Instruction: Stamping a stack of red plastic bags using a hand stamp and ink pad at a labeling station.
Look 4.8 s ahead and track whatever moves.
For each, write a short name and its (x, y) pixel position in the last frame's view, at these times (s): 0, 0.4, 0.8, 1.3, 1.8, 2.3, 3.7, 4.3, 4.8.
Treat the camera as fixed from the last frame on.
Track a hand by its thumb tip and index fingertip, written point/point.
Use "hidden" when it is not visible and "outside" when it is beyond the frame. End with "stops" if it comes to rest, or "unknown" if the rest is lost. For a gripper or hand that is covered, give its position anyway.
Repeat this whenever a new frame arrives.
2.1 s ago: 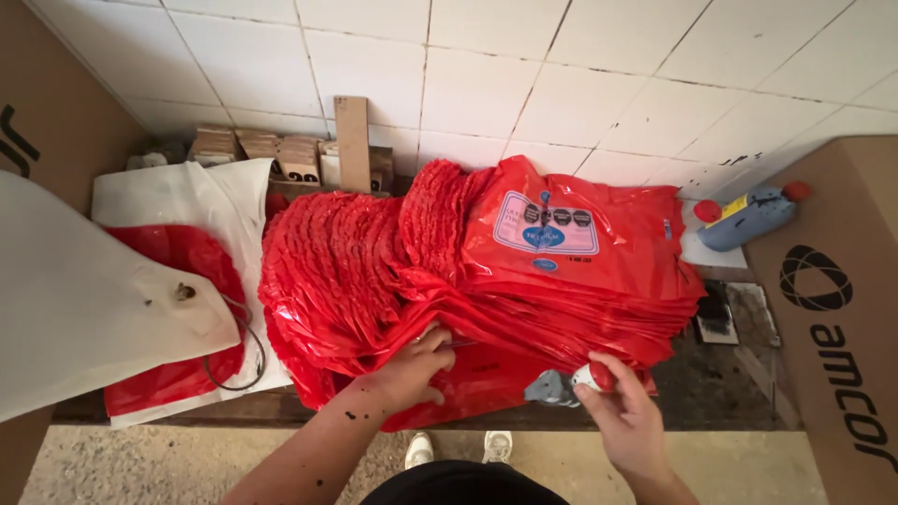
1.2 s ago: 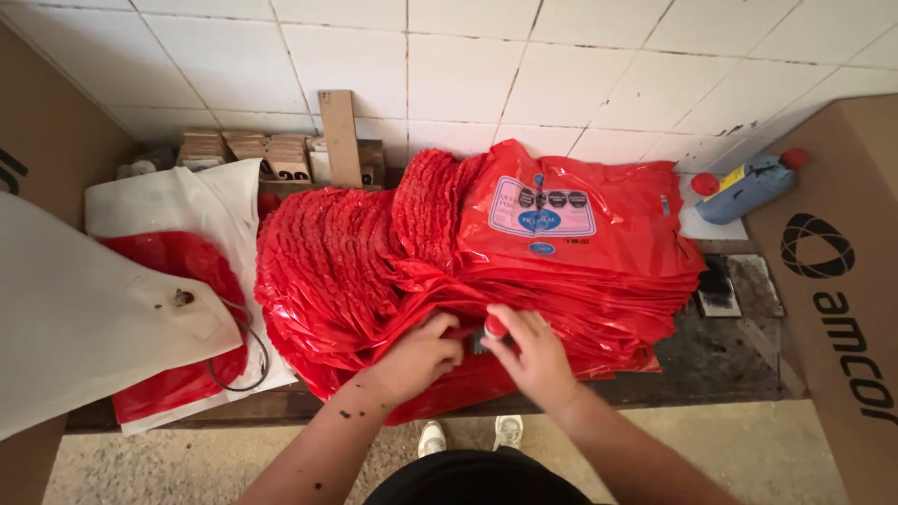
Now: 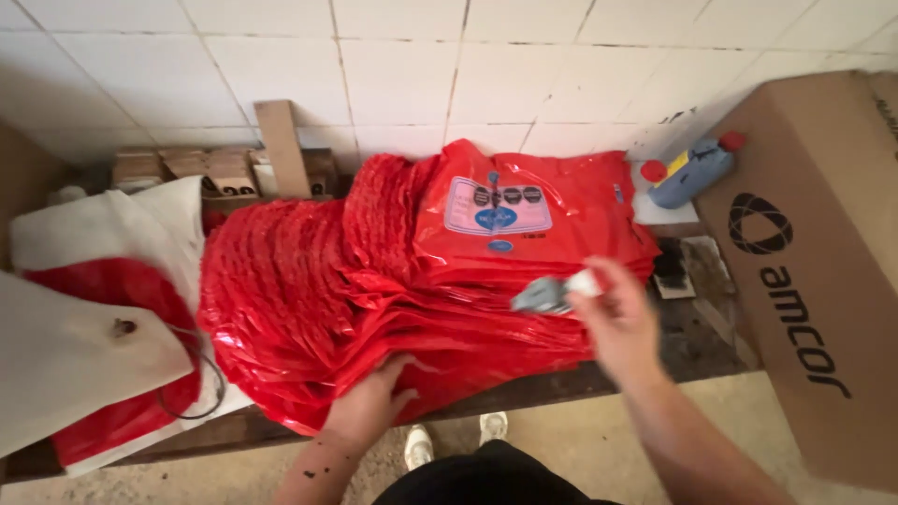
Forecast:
grey hand stamp with red and white knob: (558, 290) (739, 253) (693, 240) (712, 218) (463, 350) (491, 307) (711, 287) (692, 236) (689, 230)
stack of red plastic bags: (424, 281) (408, 282) (406, 287) (452, 275) (448, 276) (439, 279) (420, 282) (412, 271) (425, 279)
left hand: (413, 391)/(411, 358) (408, 375)/(408, 366) (403, 375)/(399, 369) (413, 345)/(405, 345) (407, 320)/(403, 318) (400, 375)/(402, 355) (393, 362)/(405, 340) (393, 338)/(389, 331) (401, 363)/(400, 336)
right hand: (572, 296)/(588, 263) (742, 258)/(761, 236) (696, 243)/(708, 220) (715, 222)/(733, 201) (467, 361)/(467, 328) (501, 317)/(514, 275) (726, 287)/(755, 265) (695, 240)/(709, 217) (690, 234)/(703, 213)

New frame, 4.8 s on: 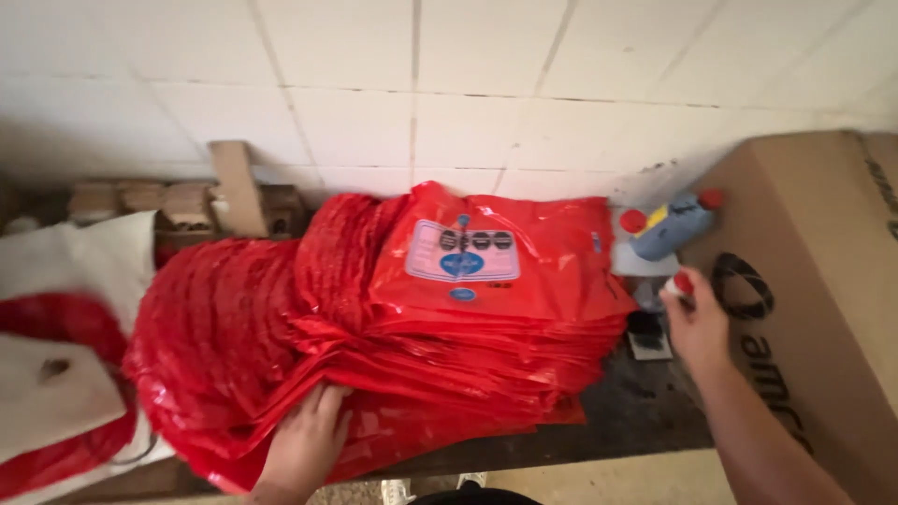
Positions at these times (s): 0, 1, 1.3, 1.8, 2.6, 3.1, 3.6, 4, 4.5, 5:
grey hand stamp with red and white knob: (664, 289) (367, 406) (418, 376) (369, 414) (384, 423) (475, 384) (630, 375) (696, 325) (665, 289) (632, 309)
stack of red plastic bags: (379, 325) (389, 324) (376, 330) (357, 341) (364, 334) (382, 334) (370, 325) (364, 327) (375, 323) (392, 325)
left hand: (344, 416)/(346, 387) (329, 442)/(335, 419) (330, 421)/(327, 422) (324, 397)/(325, 403) (340, 419)/(342, 417) (347, 462)/(346, 461) (347, 401)/(346, 398) (376, 414)/(362, 385) (378, 423)/(376, 393) (360, 407)/(374, 380)
right hand: (663, 294)/(679, 272) (368, 416)/(371, 384) (425, 393)/(441, 349) (369, 424)/(374, 395) (387, 435)/(393, 407) (490, 378)/(503, 349) (649, 378)/(670, 355) (702, 332)/(726, 307) (664, 295)/(677, 272) (648, 309)/(668, 280)

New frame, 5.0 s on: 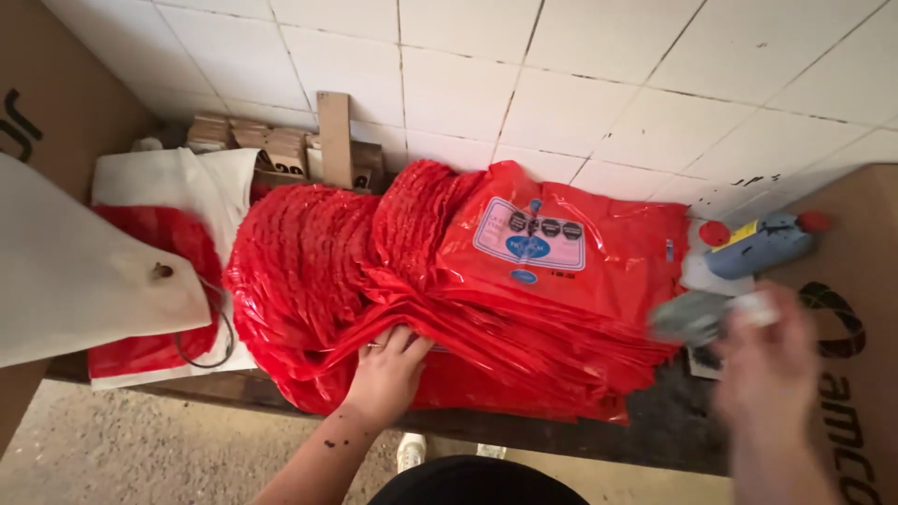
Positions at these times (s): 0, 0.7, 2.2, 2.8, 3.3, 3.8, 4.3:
grey hand stamp with red and white knob: (709, 316) (454, 368) (467, 362) (446, 378) (559, 361) (775, 344) (735, 316)
stack of red plastic bags: (456, 292) (448, 286) (444, 295) (428, 292) stops
left hand: (415, 363)/(432, 340) (407, 388)/(426, 357) (414, 387)/(417, 379) (416, 378)/(419, 372) (411, 383)/(406, 390) (422, 354)/(422, 348) (419, 365)/(410, 356)
right hand: (727, 318)/(755, 292) (450, 382)/(461, 354) (467, 361)/(485, 329) (444, 385)/(454, 362) (570, 365)/(591, 336) (775, 351)/(814, 331) (735, 321)/(756, 299)

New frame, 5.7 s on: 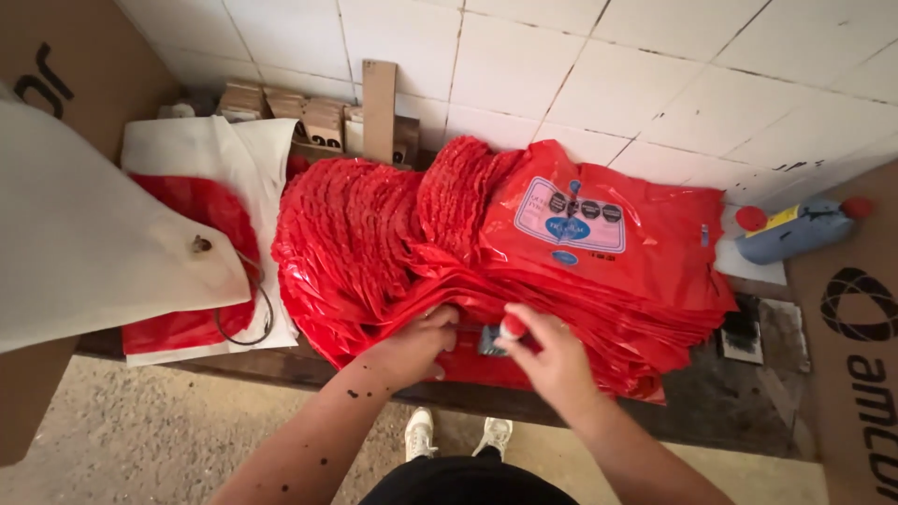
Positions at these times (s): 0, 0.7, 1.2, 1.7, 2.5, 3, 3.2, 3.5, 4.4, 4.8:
grey hand stamp with red and white knob: (500, 334) (493, 349) (529, 363) (527, 328) (799, 301) (776, 294) (829, 285) (591, 371) (538, 359) (503, 327)
stack of red plastic bags: (494, 269) (485, 265) (486, 266) (488, 269) (469, 265) (480, 266) (502, 262) (506, 261) (485, 264) (484, 265)
left hand: (439, 372)/(444, 351) (459, 347)/(460, 334) (455, 332)/(447, 338) (447, 370)/(455, 348) (437, 350)/(455, 335) (433, 347)/(430, 350) (446, 333)/(445, 335) (463, 298)/(457, 298) (454, 326)/(450, 326) (449, 364)/(457, 351)
right hand: (502, 344)/(513, 309) (487, 353)/(498, 325) (534, 369)/(547, 338) (538, 333)/(552, 300) (798, 305)/(819, 284) (778, 296)/(796, 278) (835, 288)/(867, 273) (610, 378)/(620, 340) (544, 366)/(564, 335) (503, 329)/(515, 297)

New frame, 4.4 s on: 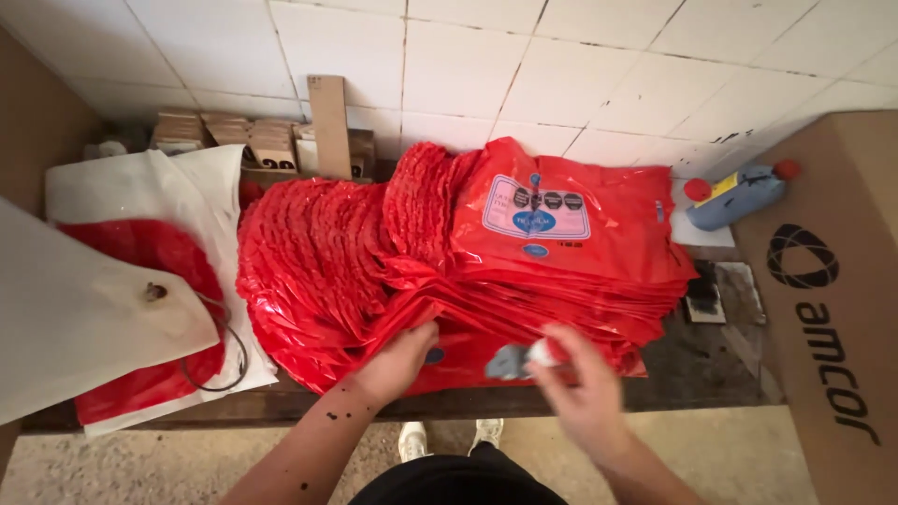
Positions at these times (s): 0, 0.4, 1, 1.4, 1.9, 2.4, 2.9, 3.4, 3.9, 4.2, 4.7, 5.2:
grey hand stamp with red and white knob: (526, 358) (487, 331) (490, 355) (531, 310) (765, 272) (734, 255) (751, 257) (489, 350) (564, 317) (509, 369) (485, 349) (614, 325)
stack of red plastic bags: (460, 269) (458, 270) (461, 270) (460, 267) (446, 273) (443, 273) (480, 268) (474, 268) (468, 268) stops
left hand: (438, 336)/(433, 337) (438, 375)/(444, 361) (447, 340)/(447, 334) (433, 394)/(434, 364) (427, 370)/(423, 359) (418, 371)/(410, 356) (432, 360)/(441, 324) (438, 351)/(451, 318) (429, 357)/(427, 352) (436, 322)/(426, 332) (436, 377)/(439, 372) (438, 370)/(441, 357)
right hand: (533, 364)/(547, 330) (487, 333)/(494, 298) (488, 362)/(496, 336) (543, 314)/(551, 278) (770, 275)/(793, 252) (734, 260)/(747, 238) (761, 261)/(786, 241) (486, 360)/(492, 332) (571, 324)/(587, 288) (512, 377)/(519, 345) (481, 352)/(489, 327) (627, 321)/(647, 294)

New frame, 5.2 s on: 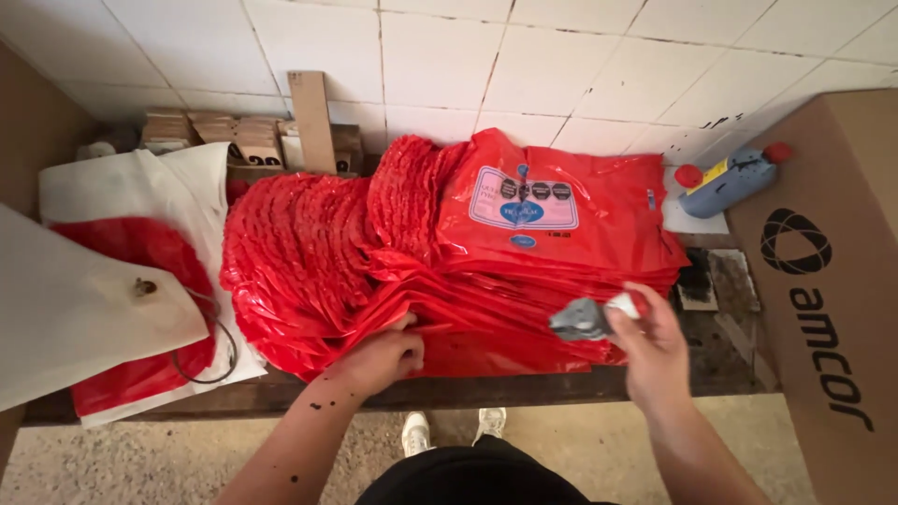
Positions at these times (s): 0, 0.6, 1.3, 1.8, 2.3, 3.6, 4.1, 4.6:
grey hand stamp with red and white knob: (595, 316) (706, 308) (729, 247) (744, 227) (513, 331) (743, 353) (721, 352) (726, 355)
stack of red plastic bags: (449, 258) (451, 255) (425, 257) (447, 257) (448, 256) (438, 272) stops
left hand: (423, 364)/(426, 350) (437, 330)/(436, 334) (428, 297)/(419, 299) (429, 294)/(419, 294) (430, 293)/(420, 297) (446, 424)/(443, 419) (495, 334)/(493, 307) (455, 282)/(472, 241)
right hand: (608, 311)/(627, 284) (727, 306)/(743, 284) (726, 252)/(738, 229) (745, 231)/(766, 211) (507, 346)/(515, 314) (723, 360)/(749, 367) (709, 349)/(722, 340) (576, 311)/(575, 259)

